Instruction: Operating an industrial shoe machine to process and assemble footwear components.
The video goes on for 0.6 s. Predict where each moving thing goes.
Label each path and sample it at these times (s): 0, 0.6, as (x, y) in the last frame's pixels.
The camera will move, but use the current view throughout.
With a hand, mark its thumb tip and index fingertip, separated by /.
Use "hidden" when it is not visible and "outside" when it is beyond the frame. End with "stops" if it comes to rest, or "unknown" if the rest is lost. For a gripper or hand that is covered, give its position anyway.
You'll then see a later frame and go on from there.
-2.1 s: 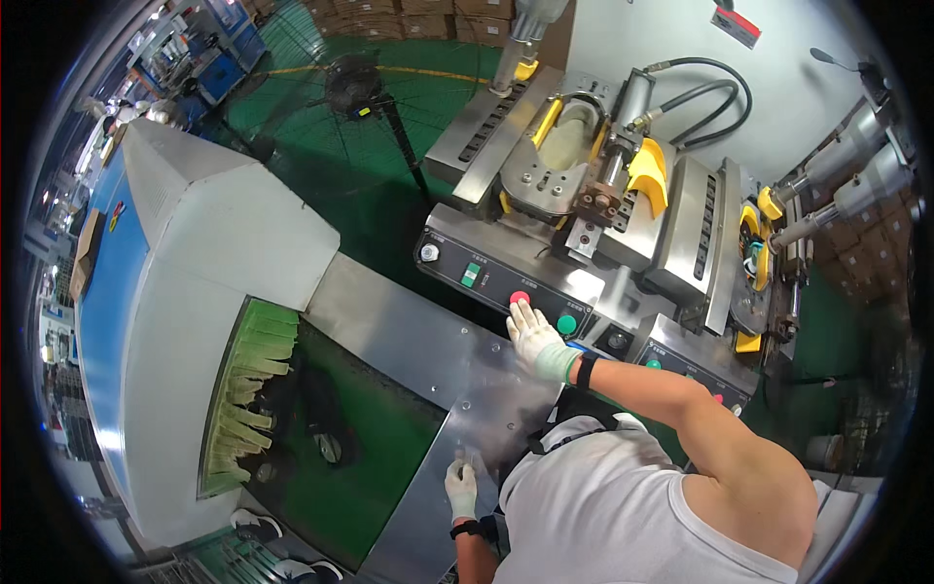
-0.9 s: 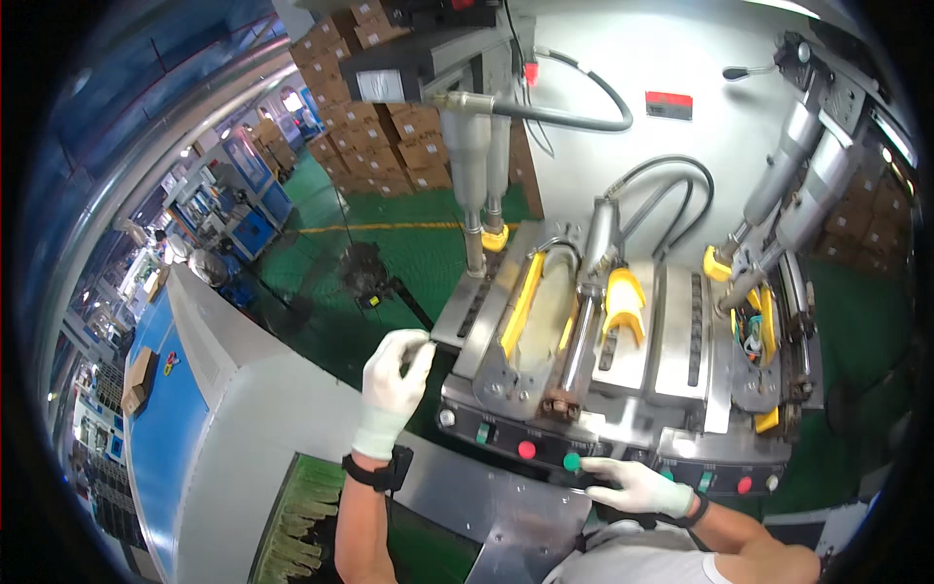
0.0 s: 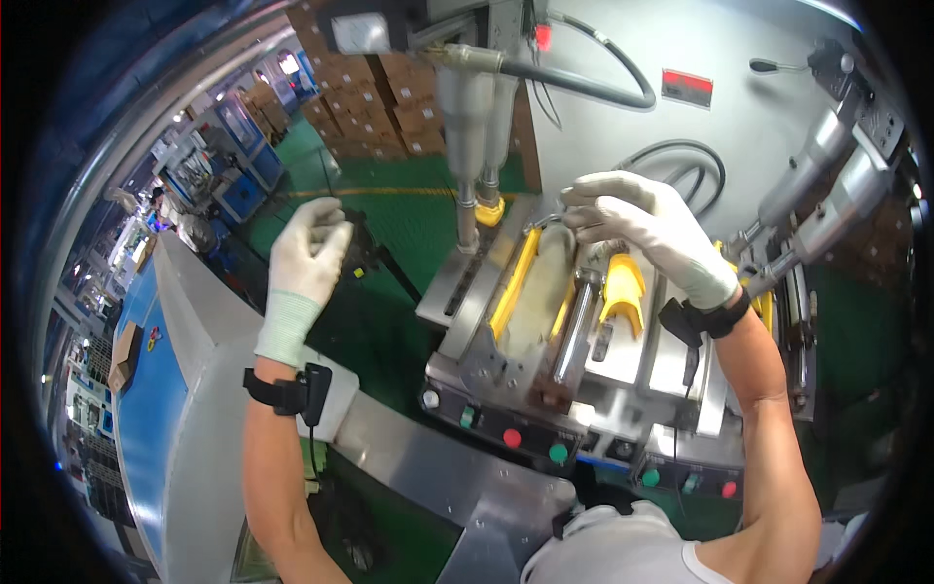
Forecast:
left hand: (344, 228)/(334, 205) (391, 45)/(399, 19)
right hand: (602, 200)/(578, 187) (449, 119)/(480, 89)

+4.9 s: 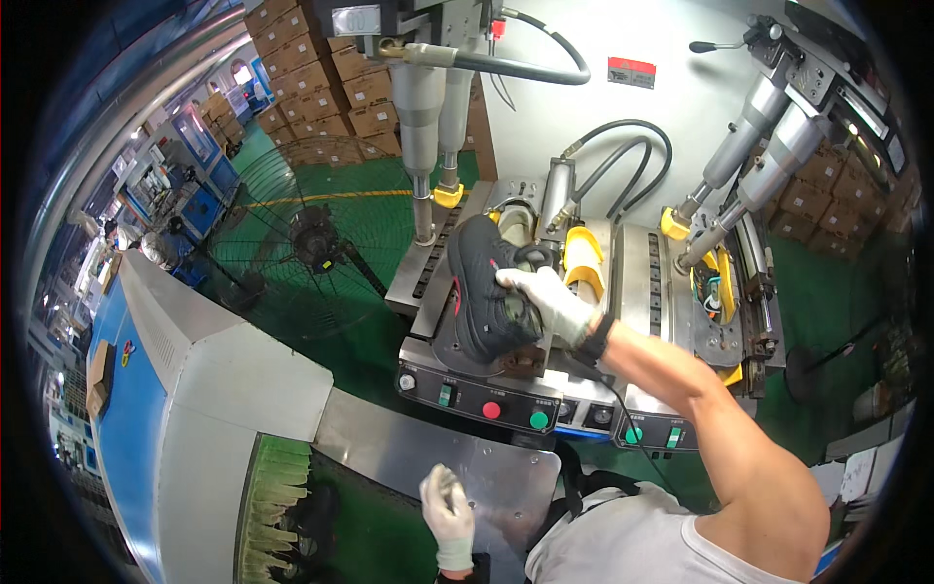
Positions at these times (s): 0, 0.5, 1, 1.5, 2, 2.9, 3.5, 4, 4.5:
black shoe: (485, 292) (499, 280) (511, 275) (500, 283) (508, 257) (502, 263) (502, 263) (500, 265) (507, 261)
left hand: (453, 487)/(441, 469) (463, 532)/(454, 525) (454, 539)/(445, 535) (458, 524)/(450, 517) (479, 522)/(471, 514) (489, 531)/(485, 523) (495, 506)/(491, 499) (486, 278)/(478, 256) (484, 286)/(476, 283)
right hand: (502, 277)/(501, 280) (492, 248)/(502, 243) (499, 241)/(510, 237) (495, 253)/(521, 246) (488, 271)/(525, 253) (543, 507)/(533, 484) (596, 473)/(595, 447) (654, 474)/(656, 445) (670, 464)/(674, 444)

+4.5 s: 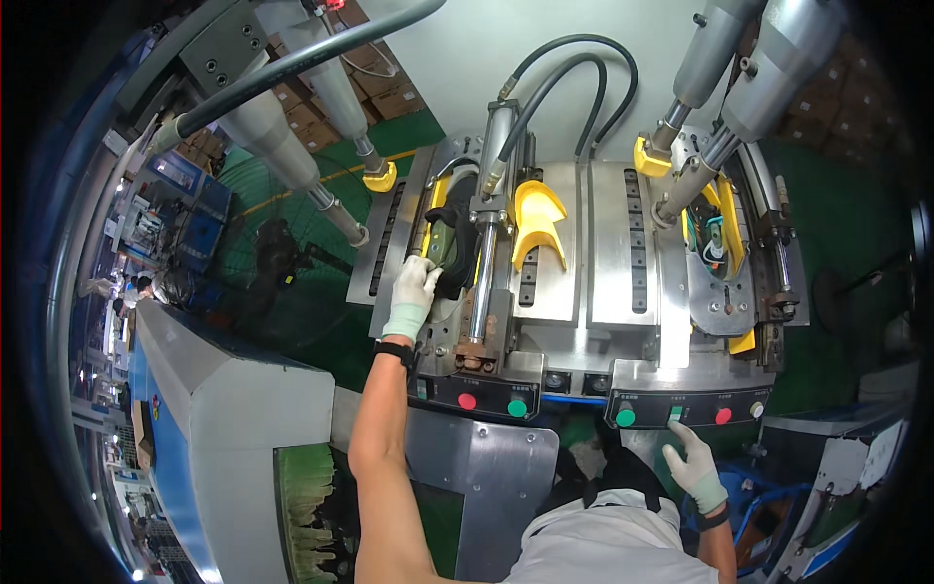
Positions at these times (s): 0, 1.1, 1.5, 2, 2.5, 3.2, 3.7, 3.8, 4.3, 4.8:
black shoe: (455, 237) (442, 249) (433, 255) stops
left hand: (437, 269)/(428, 267) (417, 294)/(416, 285) (459, 499)/(455, 490) (516, 538)/(514, 534) (505, 513)/(506, 510) (507, 523)/(506, 519) (509, 527)/(510, 522) (510, 529)/(511, 526) (523, 534)/(524, 531) (506, 513)/(506, 510)
right hand: (669, 450)/(675, 423) (642, 464)/(648, 436) (613, 461)/(613, 430) (616, 446)/(622, 414) (637, 487)/(649, 459) (606, 490)/(620, 456) (523, 439)/(517, 413) (535, 433)/(527, 397) (553, 455)/(543, 426) (592, 483)/(598, 457)

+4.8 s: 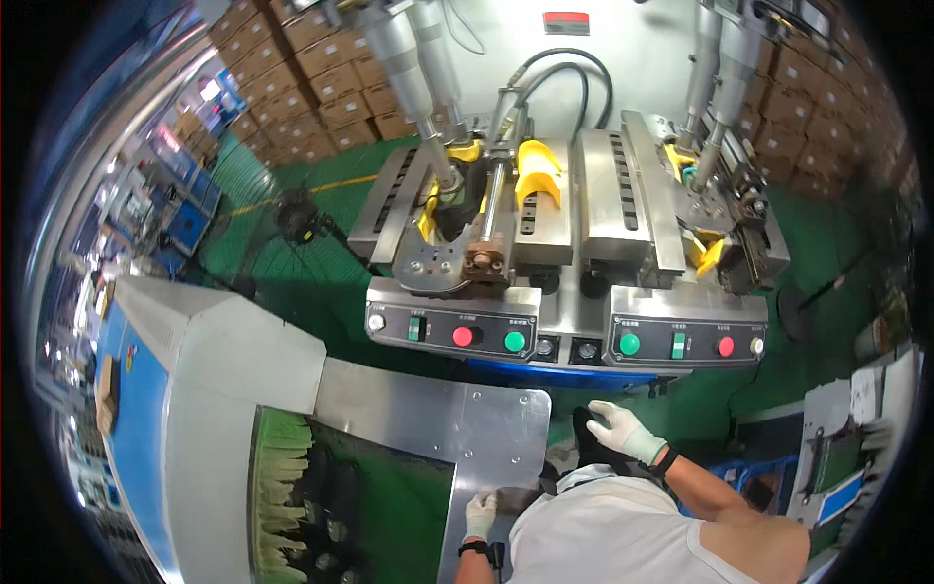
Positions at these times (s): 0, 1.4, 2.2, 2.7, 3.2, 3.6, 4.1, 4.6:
left hand: (493, 495)/(493, 494) (519, 499)/(519, 497) (521, 485)/(521, 484) (508, 492)/(511, 490) (507, 474)/(510, 473) (508, 479)/(507, 478) (514, 479)/(513, 476) (516, 480)/(515, 477)
right hand: (590, 426)/(592, 406) (611, 421)/(610, 408) (606, 426)/(605, 414) (591, 438)/(594, 426) stops

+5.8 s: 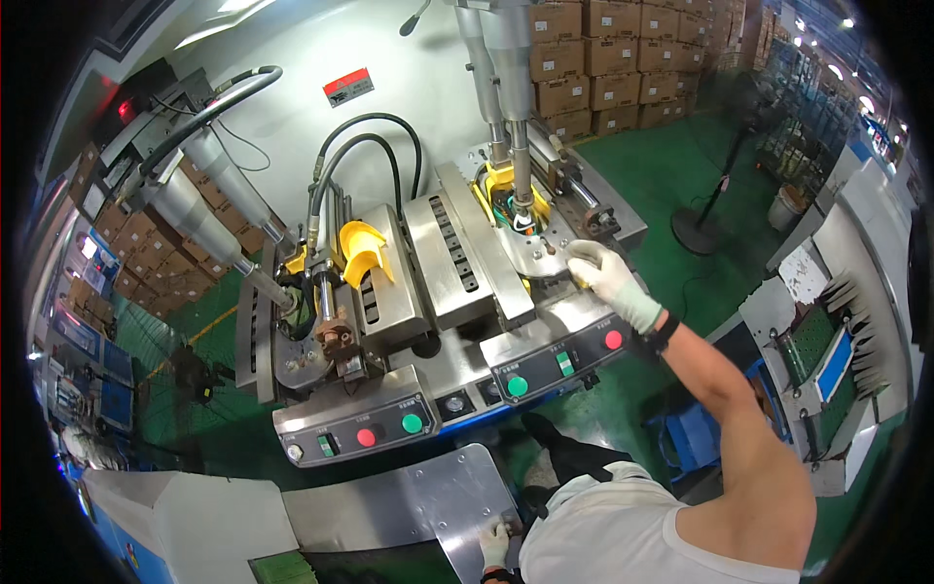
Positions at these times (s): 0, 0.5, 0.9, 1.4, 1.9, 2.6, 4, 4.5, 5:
teal-soled sneaker: (517, 213) (516, 227) (517, 206) (788, 358) (848, 412) (857, 379) stops
yellow U-shaped mold insert: (502, 184) (502, 184) (502, 184) (502, 184) (502, 184) (502, 184) (504, 232) (459, 239) (439, 246)
left hand: (503, 524)/(509, 521) (508, 518)/(513, 526) (498, 515)/(498, 518) (527, 478)/(518, 483) (564, 472)/(557, 471) (502, 518)/(501, 516) (500, 532)/(501, 531) (479, 531)/(484, 530) (491, 532)/(496, 533)
right hand: (571, 263)/(571, 249) (507, 240)/(512, 231) (519, 207)/(522, 217) (779, 375)/(772, 384) (851, 393)/(847, 399) (622, 291)/(616, 279) (503, 238)/(518, 237) (462, 259)/(475, 251) (585, 425)/(585, 393)

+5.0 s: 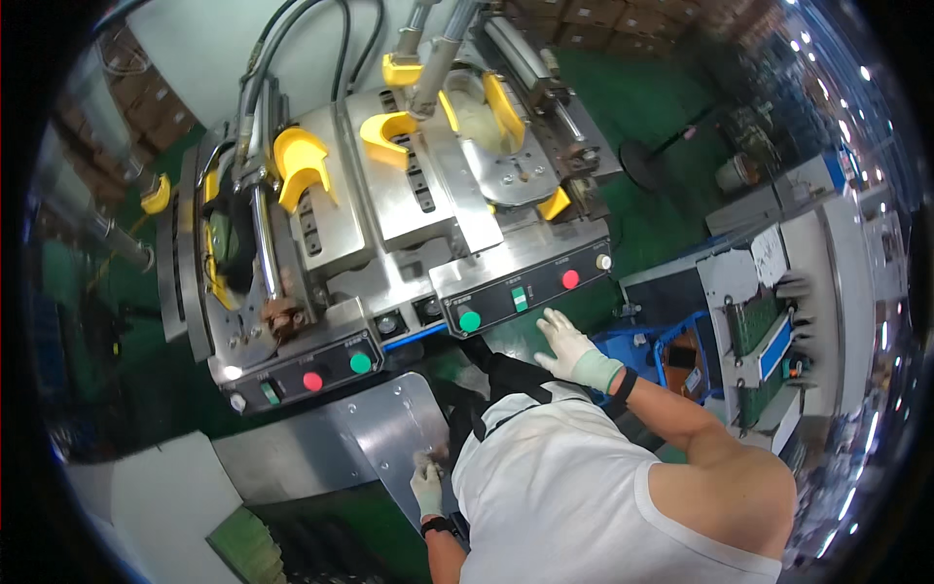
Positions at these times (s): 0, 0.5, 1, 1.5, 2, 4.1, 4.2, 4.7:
black shoe: hidden hidden hidden hidden hidden outside outside (410, 518)
left hand: (431, 463)/(435, 464) (413, 446)/(414, 450) (413, 426)/(412, 431) (292, 181)/(294, 165) unknown
right hand: (538, 361)/(538, 325) (555, 315)/(562, 290) (546, 289)/(539, 264) outside outside (446, 500)/(417, 481) (454, 557)/(409, 545) (462, 512)/(451, 466)

